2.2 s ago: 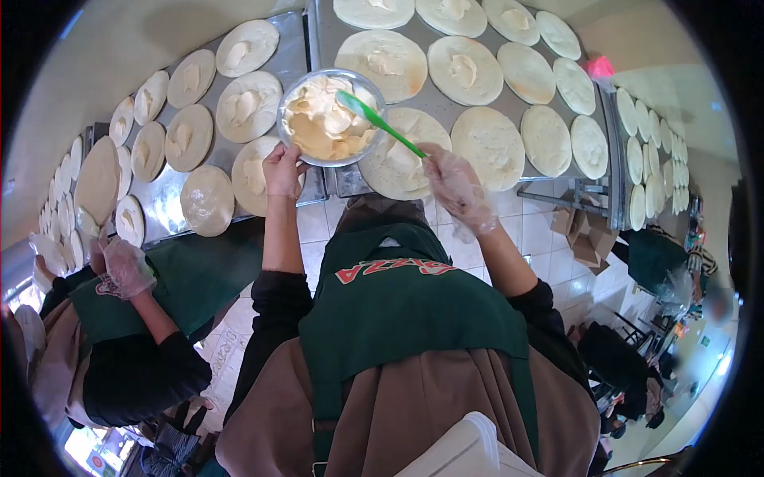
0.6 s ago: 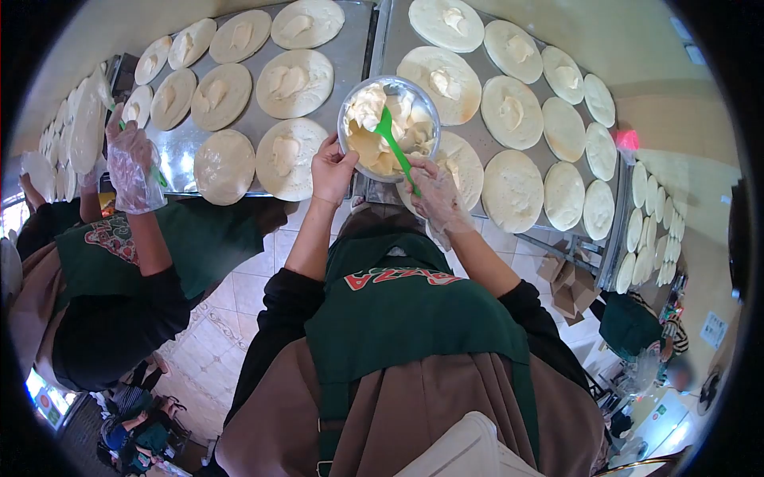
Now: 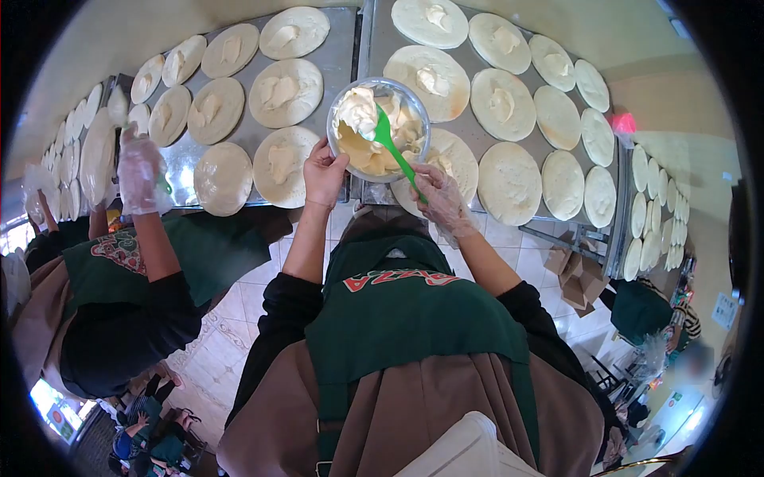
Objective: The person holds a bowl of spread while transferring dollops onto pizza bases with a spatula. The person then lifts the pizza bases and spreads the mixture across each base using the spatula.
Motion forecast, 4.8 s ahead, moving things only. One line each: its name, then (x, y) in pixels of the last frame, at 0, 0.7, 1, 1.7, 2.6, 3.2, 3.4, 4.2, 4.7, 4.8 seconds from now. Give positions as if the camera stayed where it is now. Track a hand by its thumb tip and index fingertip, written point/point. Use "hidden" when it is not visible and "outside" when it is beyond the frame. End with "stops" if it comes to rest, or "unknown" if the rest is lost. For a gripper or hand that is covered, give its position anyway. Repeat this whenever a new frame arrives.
metal bowl of creamy spread: (378, 129) (375, 128) (375, 128) (372, 128) (374, 126) (337, 165) (318, 230) (244, 381) (183, 384) (176, 380)
green spatula: (395, 149) (420, 167) (443, 173) (526, 208) (508, 214) (506, 196) (424, 253) (243, 399) (172, 394) (163, 385)
left hand: (346, 154)/(349, 154) (342, 152)/(344, 155) (340, 153)/(342, 155) (335, 148)/(338, 144) (335, 147)/(338, 148) (303, 214)/(305, 202) (299, 276)/(299, 268) (258, 398)/(259, 396) (197, 398)/(198, 396) (189, 394)/(191, 393)
right hand: (417, 177)/(409, 170) (442, 196)/(431, 183) (461, 202)/(452, 189) (519, 246)/(524, 236) (505, 254)/(502, 246) (510, 250)/(494, 236) (449, 296)/(432, 285) (267, 407)/(267, 403) (183, 399)/(185, 399) (174, 391)/(177, 390)

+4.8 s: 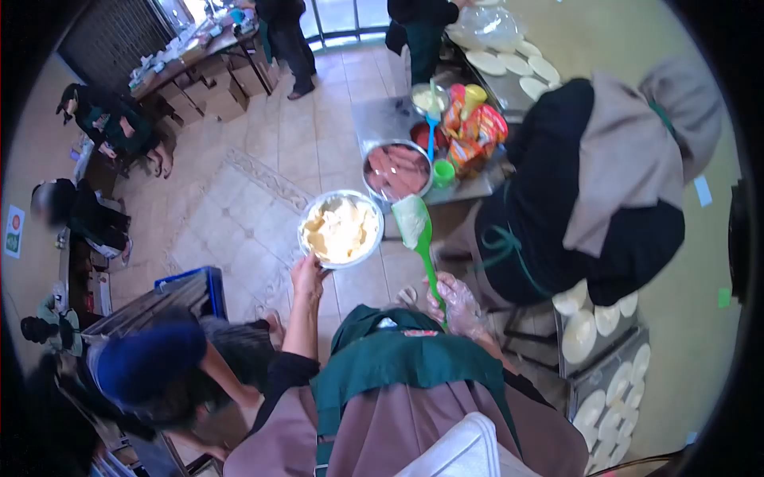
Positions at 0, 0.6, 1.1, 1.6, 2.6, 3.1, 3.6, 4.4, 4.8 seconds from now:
metal bowl of creamy spread: (340, 229) (342, 123) (387, 115) (395, 123) (395, 123) hidden hidden hidden hidden
green spatula: (425, 253) (441, 147) (442, 149) (448, 185) (520, 421) (573, 440) (593, 448) (605, 418) (617, 406)
round pizza base: (590, 414) (590, 414) (590, 414) (590, 414) (590, 414) (590, 414) (603, 402) (616, 394) (638, 397)
left hand: (314, 251)/(318, 256) (323, 131)/(325, 135) (373, 116)/(372, 119) (371, 131)/(368, 135) (478, 332)/(472, 328) (583, 379)/(569, 385) (593, 370)/(587, 382) (609, 373)/(608, 375) (631, 375)/(633, 383)
right hand: (440, 285)/(429, 284) (438, 168)/(430, 168) (432, 155)/(425, 159) (435, 193)/(428, 192) (503, 428)/(501, 419) (564, 444)/(562, 437) (583, 459)/(582, 453) (594, 435)/(596, 432) (603, 428)/(609, 423)

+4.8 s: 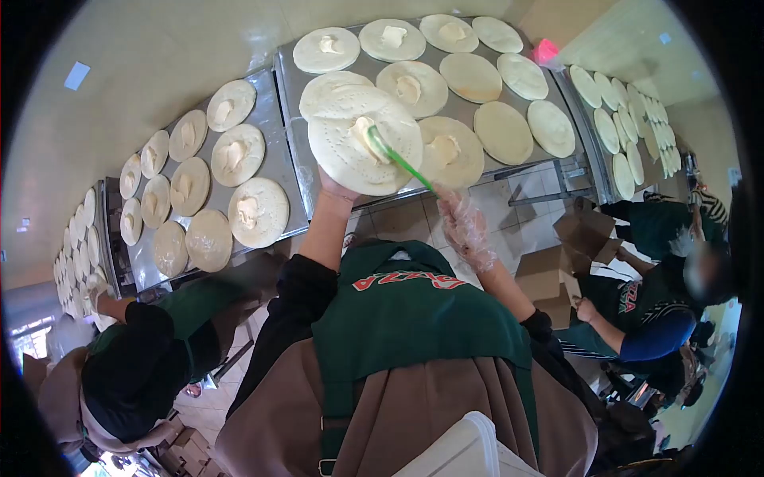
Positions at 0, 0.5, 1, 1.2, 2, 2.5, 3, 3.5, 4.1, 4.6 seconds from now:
green spatula: (399, 160) (429, 155) (405, 186) (442, 141) (423, 139) (430, 149) (403, 146) (431, 131) (428, 123) (385, 162)
round pizza base: (364, 140) (365, 134) (363, 125) (376, 119) (390, 115) (394, 116) (401, 118) (406, 124) (396, 136) (396, 146)
left hand: (321, 135)/(349, 113) (327, 134)/(355, 115) (337, 130)/(364, 110) (337, 126)/(366, 104) (348, 120)/(378, 97) (361, 124)/(391, 108) (366, 118)/(397, 105) (355, 126)/(386, 105) (346, 133)/(378, 110) (341, 135)/(380, 117)
right hand: (444, 203)/(437, 185) (462, 205)/(454, 191) (455, 226)/(449, 207) (471, 200)/(467, 182) (458, 193)/(453, 176) (458, 203)/(450, 187) (445, 204)/(440, 179) (461, 186)/(457, 167) (450, 181)/(447, 163) (437, 210)/(428, 184)

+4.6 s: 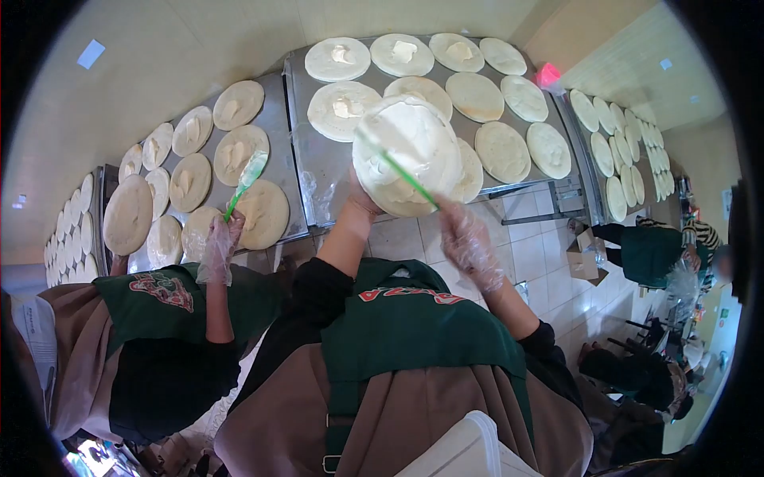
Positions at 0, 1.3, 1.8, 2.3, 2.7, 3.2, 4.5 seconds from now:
green spatula: (398, 169) (406, 159) (395, 147) (396, 146) (382, 189) (419, 134) (418, 108)
round pizza base: (407, 156) (402, 156) (402, 159) (392, 161) (393, 164) (361, 174) (377, 165)
left hand: (355, 141)/(394, 127) (357, 133)/(391, 125) (353, 132)/(391, 125) (350, 133)/(384, 127) (354, 137)/(388, 131) (326, 157)/(354, 144) (337, 149)/(374, 135)
right hand: (444, 218)/(437, 193) (458, 200)/(449, 181) (449, 185)/(438, 164) (451, 185)/(441, 166) (444, 205)/(432, 189) (456, 184)/(448, 167) (463, 154)/(453, 134)

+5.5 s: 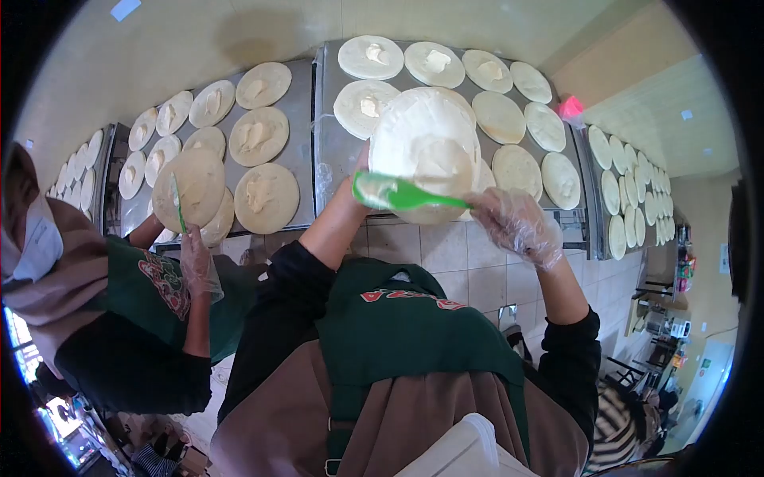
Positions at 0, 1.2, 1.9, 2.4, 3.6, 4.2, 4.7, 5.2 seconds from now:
green spatula: (415, 196) (427, 206) (423, 205) (447, 208) (435, 185) (455, 170) (485, 155) (434, 166)
round pizza base: (425, 153) (390, 110) (395, 114) (389, 112) (383, 107) (390, 114) (400, 138) (410, 153)
left hand: (387, 122)/(433, 124) (343, 103)/(378, 82) (355, 111)/(392, 94) (345, 104)/(382, 88) (343, 109)/(375, 87) (345, 119)/(378, 96) (380, 124)/(403, 105) (390, 148)/(404, 134)
right hand: (481, 213)/(472, 197) (463, 245)/(463, 231) (466, 241)/(464, 226) (487, 242)/(486, 227) (461, 236)/(460, 220) (468, 227)/(466, 216) (491, 210)/(491, 198) (454, 223)/(451, 207)

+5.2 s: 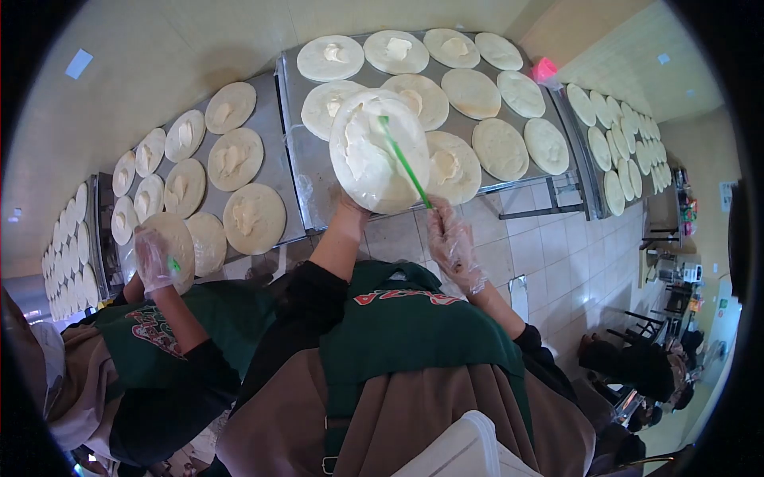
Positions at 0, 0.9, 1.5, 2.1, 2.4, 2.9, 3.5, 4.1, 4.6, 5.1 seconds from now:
green spatula: (403, 161) (439, 142) (431, 149) (400, 163) (410, 159) (439, 151) (479, 160) (457, 149) (463, 144) (462, 162)
round pizza base: (380, 150) (391, 167) (389, 171) (394, 174) (396, 172) (405, 173) (407, 170) (416, 178) (422, 184) (416, 162)
left hand: (358, 150)/(371, 132) (366, 154)/(386, 139) (360, 156)/(388, 146) (360, 152)/(385, 143) (366, 150)/(393, 145) (372, 141)/(409, 140) (382, 150)/(399, 140) (395, 150)/(415, 144) (410, 142)/(435, 149) (389, 143)/(412, 137)
right hand: (434, 215)/(429, 199) (458, 193)/(455, 182) (452, 201)/(448, 186) (445, 207)/(439, 190) (453, 205)/(452, 192) (471, 201)/(467, 188) (492, 211)/(490, 200) (490, 199)/(486, 184) (506, 179)/(501, 168) (479, 206)/(478, 195)

